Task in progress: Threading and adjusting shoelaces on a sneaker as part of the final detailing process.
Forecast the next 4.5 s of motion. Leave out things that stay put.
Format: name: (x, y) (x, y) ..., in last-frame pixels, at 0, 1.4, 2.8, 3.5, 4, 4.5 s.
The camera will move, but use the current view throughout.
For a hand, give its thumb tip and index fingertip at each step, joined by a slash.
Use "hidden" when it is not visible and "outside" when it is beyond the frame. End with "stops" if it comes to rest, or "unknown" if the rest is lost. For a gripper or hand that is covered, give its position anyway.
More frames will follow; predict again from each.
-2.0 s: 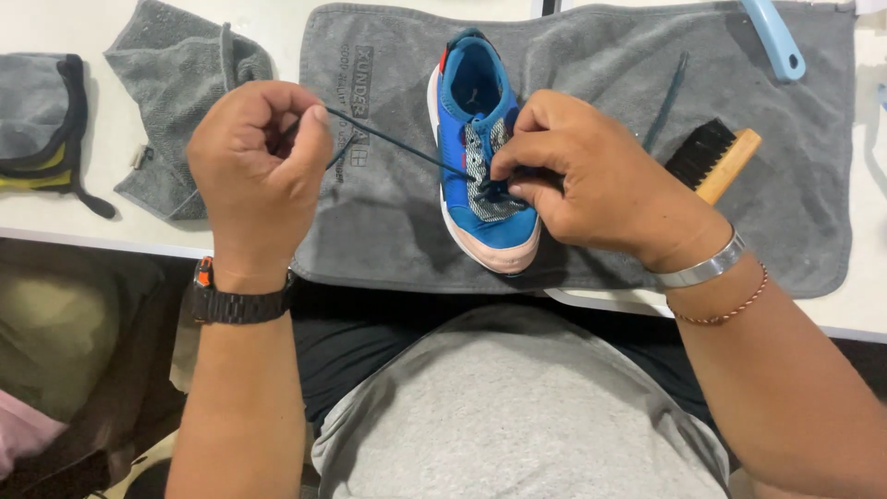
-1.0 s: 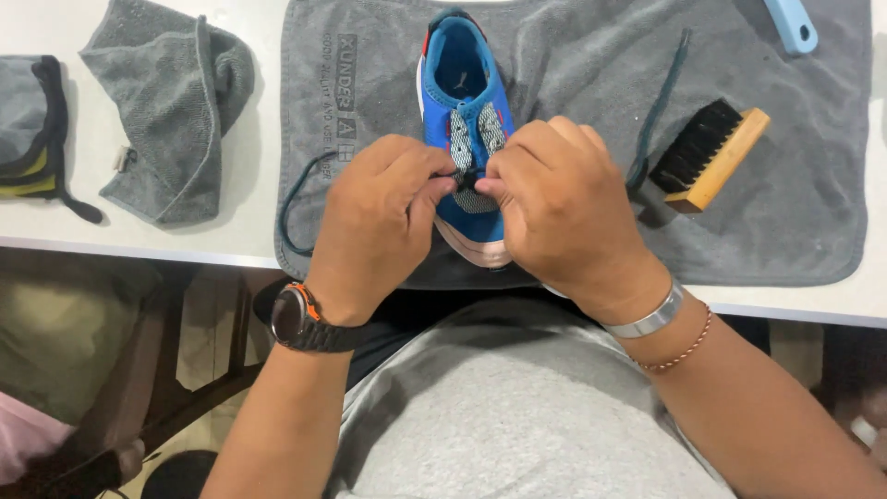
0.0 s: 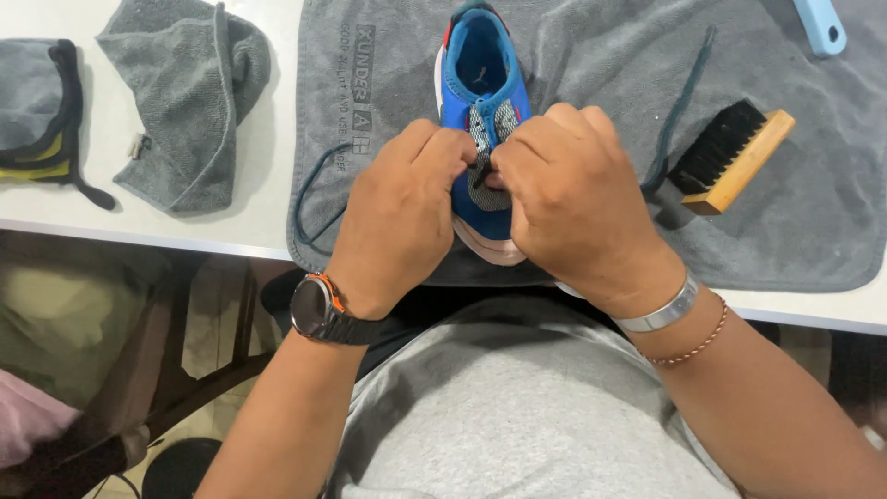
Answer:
dark teal shoelace: (480, 171) (497, 173) (510, 175) (513, 169) (513, 169) (495, 180)
left hand: (442, 162)/(463, 169) (478, 180)/(464, 167) (479, 173)/(482, 174) (490, 165)/(493, 170) (496, 162)/(501, 169) (446, 180)/(455, 168)
right hand: (516, 150)/(532, 199) (525, 178)/(513, 162) (524, 177)/(530, 177) (518, 179)/(532, 171) (523, 176)/(530, 172) (530, 157)/(529, 146)

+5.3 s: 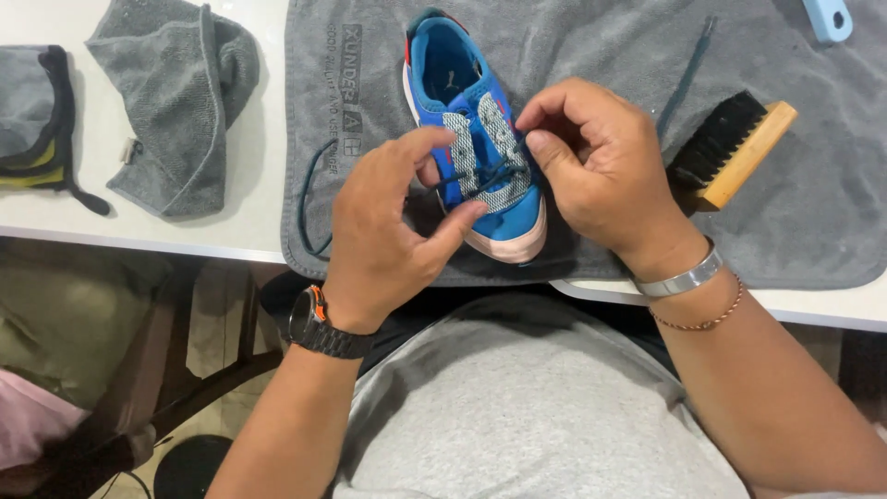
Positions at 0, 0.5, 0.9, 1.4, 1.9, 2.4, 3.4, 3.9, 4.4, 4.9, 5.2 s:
left hand: (480, 201)/(450, 145) (456, 133)/(445, 126) (446, 136)/(430, 134) (442, 139)/(454, 87) (482, 115)/(445, 145) (475, 129)/(436, 159) (463, 151)/(424, 146) (472, 132)/(437, 139) (459, 183)/(472, 96) (470, 170)/(426, 153) (466, 162)/(426, 158)
right hand: (534, 135)/(522, 129) (492, 139)/(512, 75) (494, 120)/(482, 81) (494, 121)/(495, 88) (497, 125)/(517, 103) (718, 90)/(713, 61) (514, 185)/(500, 173) (502, 181)/(505, 185) (507, 156)/(506, 178) (505, 158)/(520, 169) (497, 169)/(499, 173)

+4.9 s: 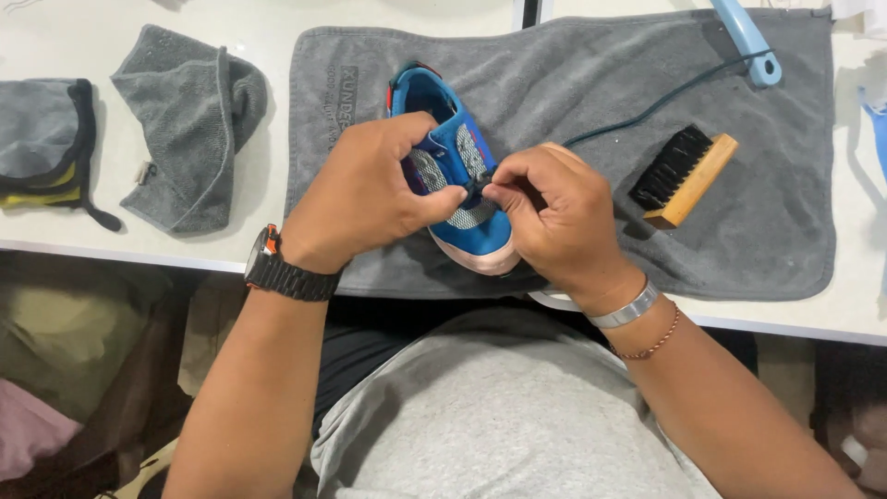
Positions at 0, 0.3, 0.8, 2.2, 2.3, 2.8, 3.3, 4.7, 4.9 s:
left hand: (455, 191)/(416, 177) (452, 185)/(416, 180) (452, 202)/(410, 173) (445, 217)/(431, 203) (441, 218)/(428, 204) (433, 221)/(423, 165) (295, 229)/(301, 227) (446, 187)/(426, 176) (438, 182)/(431, 189)
right hand: (486, 182)/(499, 191) (479, 190)/(480, 195) (483, 190)/(484, 194) (496, 191)/(503, 191) (494, 188)/(504, 191) (512, 196)/(500, 129) (640, 121)/(632, 93) (545, 184)/(544, 189) (563, 318)/(569, 268)

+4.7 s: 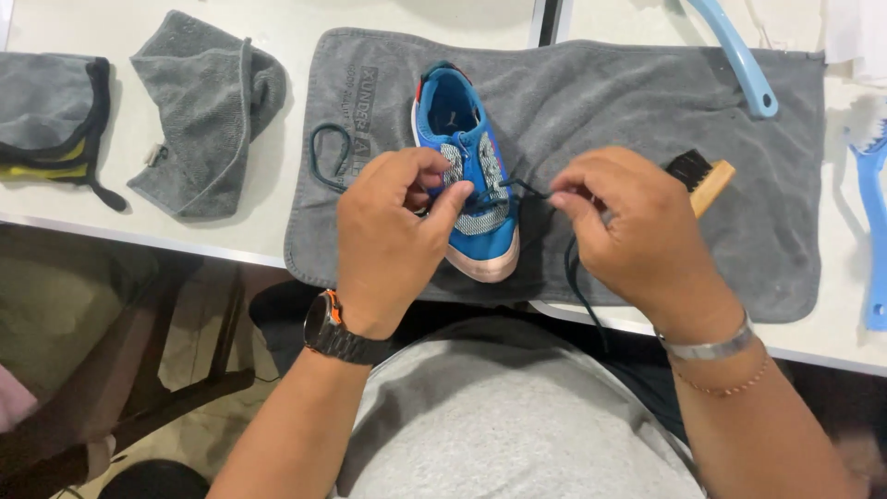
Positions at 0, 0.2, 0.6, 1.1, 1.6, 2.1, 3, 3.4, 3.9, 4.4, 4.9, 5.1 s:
dark teal shoelace: (481, 195) (486, 199) (486, 203) (494, 202) (480, 202) (460, 198) (449, 191) (449, 190) (453, 183) (451, 186) stops
left hand: (464, 188)/(447, 176) (457, 183)/(451, 189) (434, 186)/(459, 143) (435, 181)/(472, 195) (432, 177)/(457, 192) (423, 175)/(450, 191) (435, 179)/(428, 175) (431, 176)/(427, 173) (450, 179)/(428, 175) (446, 181)/(428, 168) (426, 181)/(429, 184) (379, 181)/(377, 184)
right hand: (559, 192)/(559, 197) (567, 325)/(576, 276) (645, 307)/(638, 303) (551, 205)/(555, 194) (486, 194)/(498, 192) (466, 178)/(475, 193) (460, 170)/(467, 184) (458, 167)/(469, 177) (456, 162)/(455, 172) (444, 170)/(458, 162) (452, 192)/(452, 161) (456, 192)/(453, 160)

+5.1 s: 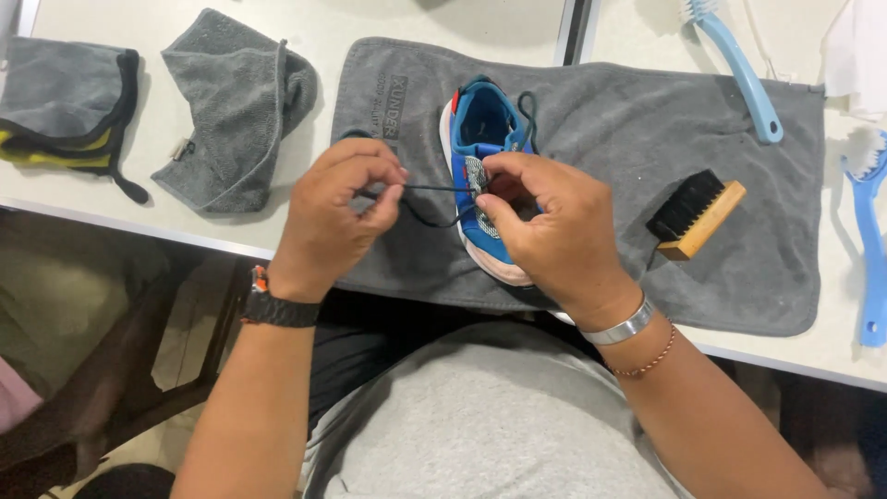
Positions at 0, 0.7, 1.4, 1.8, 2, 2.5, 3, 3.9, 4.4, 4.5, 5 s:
dark teal shoelace: (468, 191) (474, 200) (489, 188) (483, 190) (480, 191) (484, 192) (496, 190) (513, 185) (518, 180) (524, 176) (528, 185)
left hand: (403, 180)/(401, 183) (384, 179)/(384, 157) (381, 160)/(404, 169) (340, 121)/(351, 112) (318, 123)/(344, 137) (361, 159)/(356, 170) (437, 192)/(426, 194) (509, 184)/(512, 193) (497, 185)/(500, 180) (496, 184)/(506, 176) (511, 163)/(529, 166)
right hand: (480, 194)/(481, 163) (488, 185)/(508, 158) (510, 201)/(529, 154) (505, 198)/(521, 174) (501, 198)/(516, 174) (502, 200)/(518, 184) (528, 188)/(523, 167) (528, 174)/(516, 166) (600, 124)/(612, 127) (610, 146)/(646, 137) (634, 339)/(641, 328)

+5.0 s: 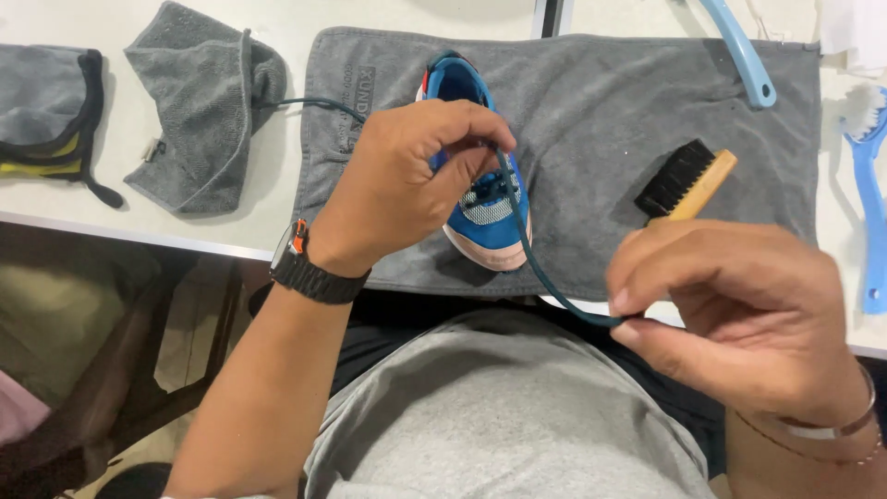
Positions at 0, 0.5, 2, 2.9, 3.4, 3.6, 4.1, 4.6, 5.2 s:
dark teal shoelace: (503, 169) (553, 226) (509, 169) (490, 187) (489, 180) (486, 177) (485, 181) (489, 179) (480, 183)
left hand: (488, 147)/(506, 149) (550, 214)/(561, 210) (468, 169)/(473, 171) (455, 174)/(483, 177) (465, 178)/(465, 190) (472, 175)/(465, 179) (460, 179)/(454, 184) (459, 178)/(462, 181) (460, 180)/(454, 181)
right hand: (617, 325)/(624, 313) (571, 254)/(578, 260) (652, 178)/(635, 176) (507, 194)/(502, 205) (539, 156)/(523, 151) (501, 146)/(498, 144) (510, 175)/(499, 176) (516, 177)/(513, 183) (500, 163)/(497, 150)

